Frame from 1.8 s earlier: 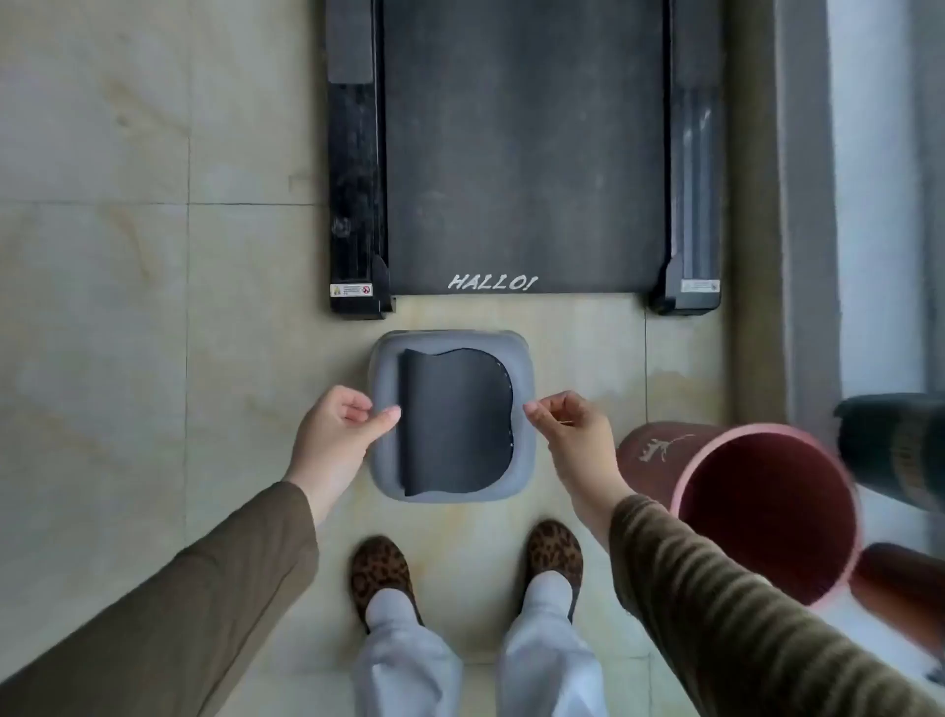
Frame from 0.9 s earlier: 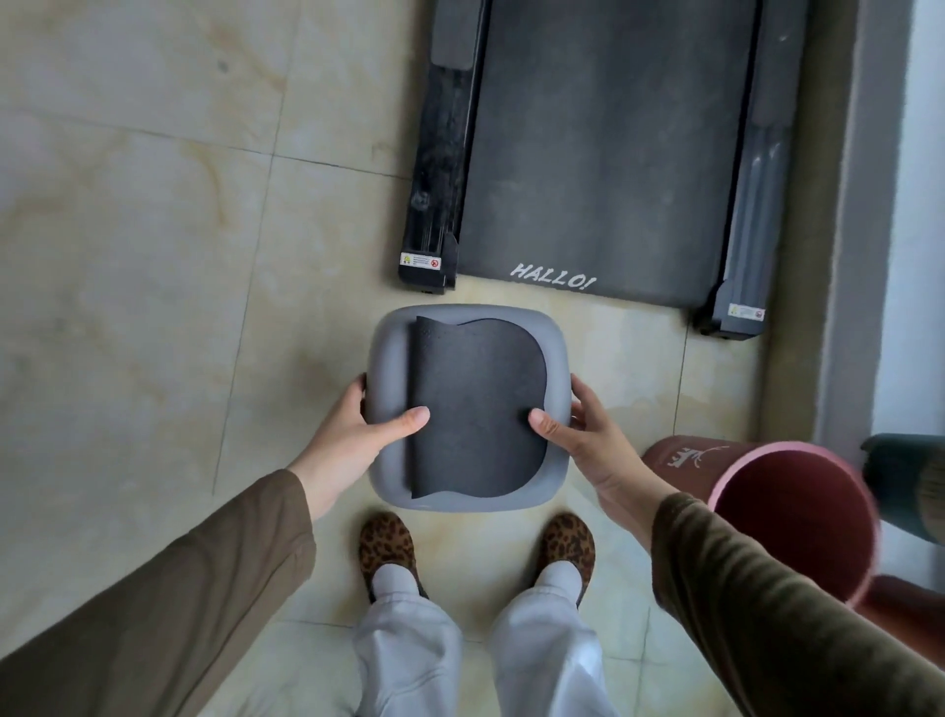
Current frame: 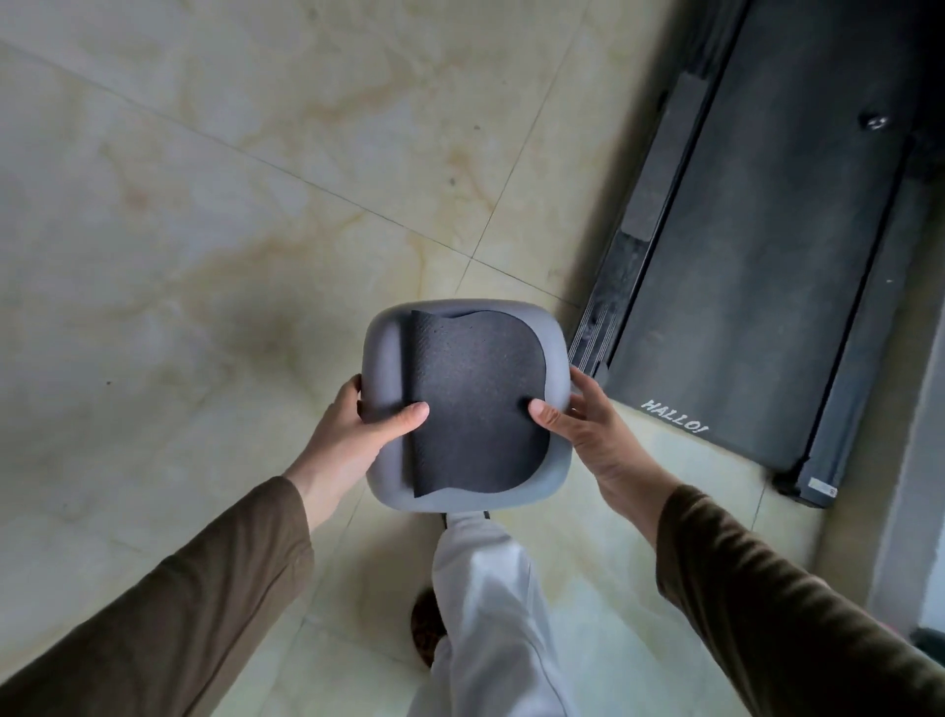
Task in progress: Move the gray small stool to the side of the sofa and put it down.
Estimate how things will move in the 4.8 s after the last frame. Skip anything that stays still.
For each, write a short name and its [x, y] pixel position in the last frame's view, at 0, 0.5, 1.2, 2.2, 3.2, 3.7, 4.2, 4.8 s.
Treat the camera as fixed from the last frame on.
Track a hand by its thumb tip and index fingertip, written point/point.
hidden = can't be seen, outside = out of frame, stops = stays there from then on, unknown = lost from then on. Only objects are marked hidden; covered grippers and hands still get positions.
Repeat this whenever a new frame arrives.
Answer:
small gray plastic stool: [467, 405] [353, 272] [208, 87] outside outside outside stops
black mat with cartoon print: [477, 401] [360, 261] [208, 69] outside outside outside outside outside
left hand: [429, 409]/[402, 387] [307, 269]/[290, 261] [147, 57]/[149, 76] outside outside outside outside outside
right hand: [531, 412]/[546, 367] [410, 259]/[440, 231] [246, 53]/[309, 67] outside outside outside outside outside

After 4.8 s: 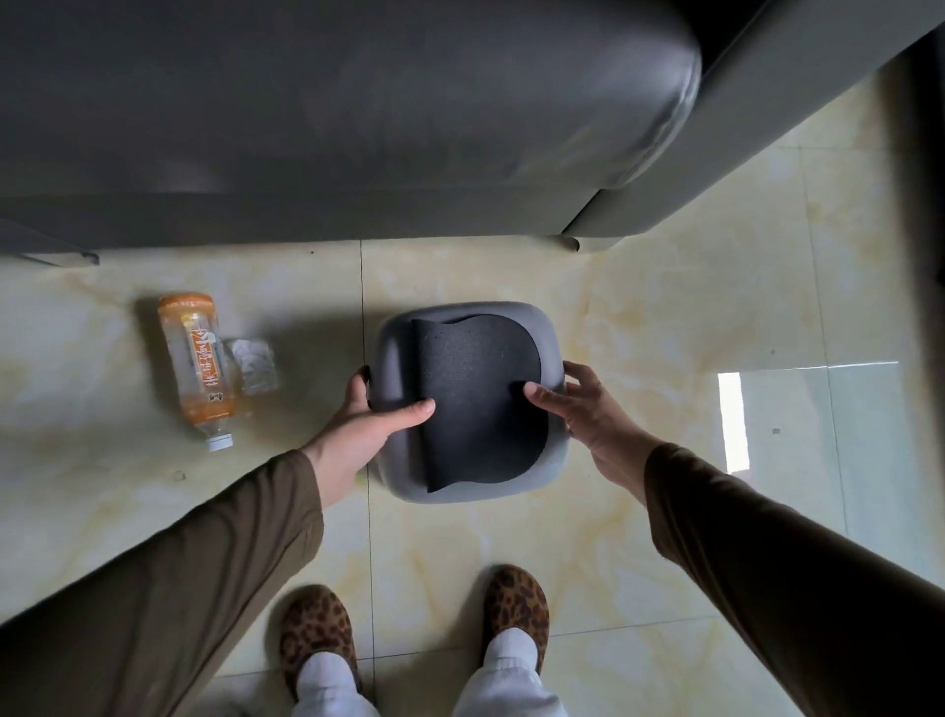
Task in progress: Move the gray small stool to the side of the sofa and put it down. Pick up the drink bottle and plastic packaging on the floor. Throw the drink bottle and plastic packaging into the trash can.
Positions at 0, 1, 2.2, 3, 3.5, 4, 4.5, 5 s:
small gray plastic stool: [470, 402] [481, 387] [481, 387] [481, 387] [481, 387] [481, 387] hidden hidden
orange-labeled drink bottle: [198, 367] [198, 367] [212, 387] [874, 640] outside outside outside outside
clear plastic packaging: [254, 365] [254, 365] [318, 369] outside outside outside outside outside
left hand: [432, 405]/[391, 363] [271, 398]/[235, 359] [244, 437]/[236, 417] outside/[829, 675] outside outside outside outside
right hand: [526, 385]/[549, 364] [315, 368]/[305, 316] [318, 423]/[324, 387] outside outside outside outside outside

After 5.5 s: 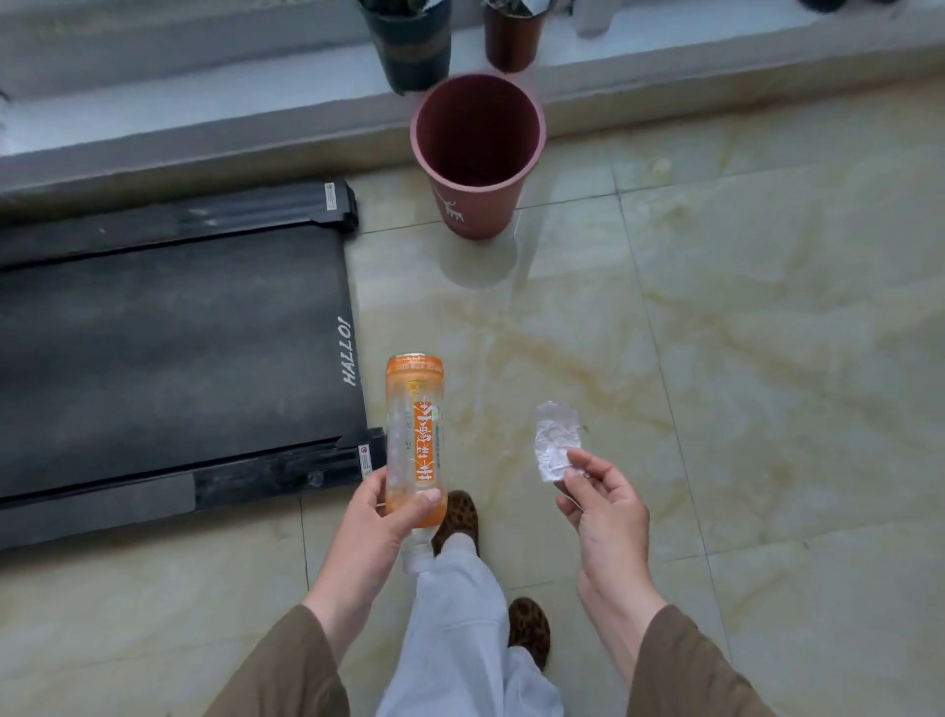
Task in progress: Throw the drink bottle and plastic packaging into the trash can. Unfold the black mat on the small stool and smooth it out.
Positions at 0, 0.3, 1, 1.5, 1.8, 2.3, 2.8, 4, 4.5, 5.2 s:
orange-labeled drink bottle: [416, 449] [433, 347] [451, 163] [466, 127] [466, 139] [471, 143] [471, 143] hidden hidden hidden
clear plastic packaging: [558, 441] [557, 335] [547, 133] [507, 134] [512, 131] [486, 98] hidden hidden hidden hidden
left hand: [438, 493]/[425, 466] [451, 382]/[440, 369] [472, 180]/[460, 183] [479, 111]/[455, 148] [466, 127]/[442, 162] [436, 152]/[425, 177] [352, 227]/[345, 244] outside outside outside
right hand: [567, 473]/[569, 455] [568, 368]/[569, 348] [565, 156]/[560, 139] [511, 141]/[511, 145] [508, 137]/[510, 142] [505, 123]/[495, 121] [395, 142]/[384, 146] [231, 618]/[218, 633] outside outside

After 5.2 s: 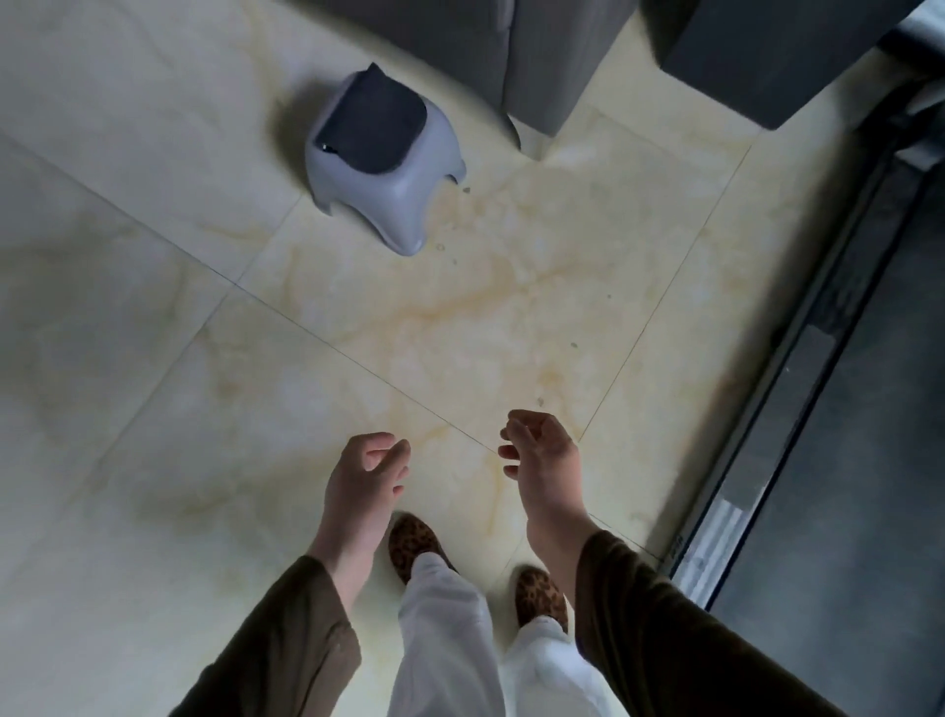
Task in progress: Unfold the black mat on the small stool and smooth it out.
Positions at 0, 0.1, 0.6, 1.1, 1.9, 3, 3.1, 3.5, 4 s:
black mat with cartoon print: [372, 120] [372, 120] [372, 120] [372, 120] [372, 120] [385, 112] [383, 110] [382, 98] [379, 89]
left hand: [401, 440]/[395, 436] [382, 412]/[377, 409] [307, 260]/[307, 265] [242, 137]/[249, 148] [345, 48]/[347, 55] [405, 127]/[403, 129] [405, 125]/[401, 128] [403, 114]/[398, 121] [392, 102]/[389, 113]
right hand: [512, 425]/[507, 419] [491, 392]/[486, 386] [430, 252]/[425, 248] [359, 142]/[358, 140] [410, 114]/[411, 108] [407, 142]/[405, 138] [403, 136]/[401, 138] [401, 127]/[395, 124] [395, 114]/[391, 112]

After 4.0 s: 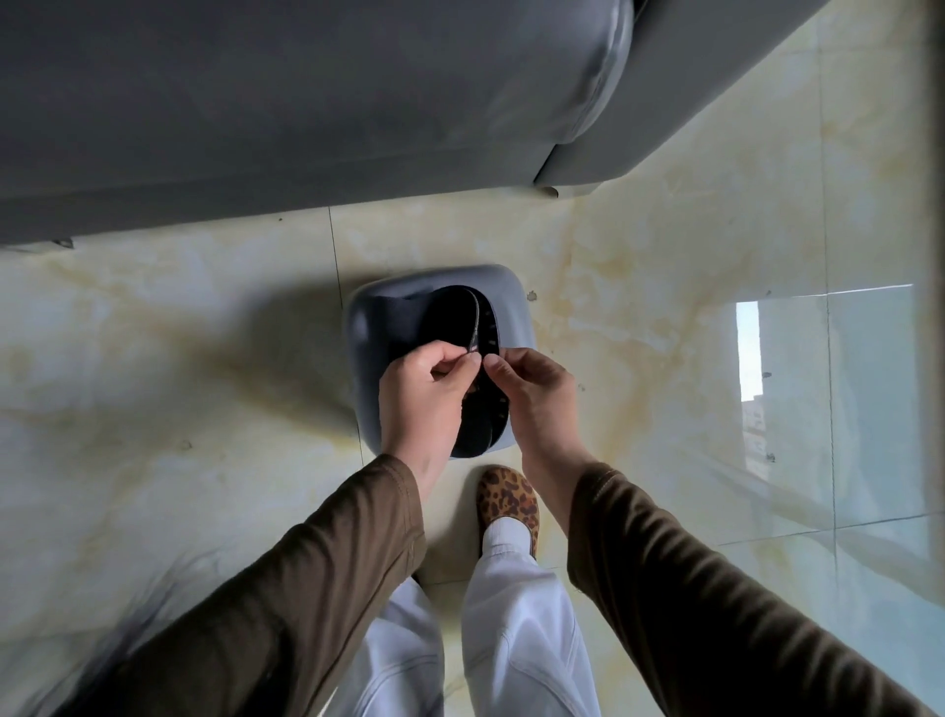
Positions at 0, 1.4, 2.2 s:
black mat with cartoon print: [437, 343] [435, 371] [439, 369]
left hand: [476, 353]/[477, 365] [370, 361]/[356, 313] [411, 382]/[392, 323]
right hand: [488, 361]/[483, 366] [507, 349]/[515, 301] [486, 376]/[494, 321]

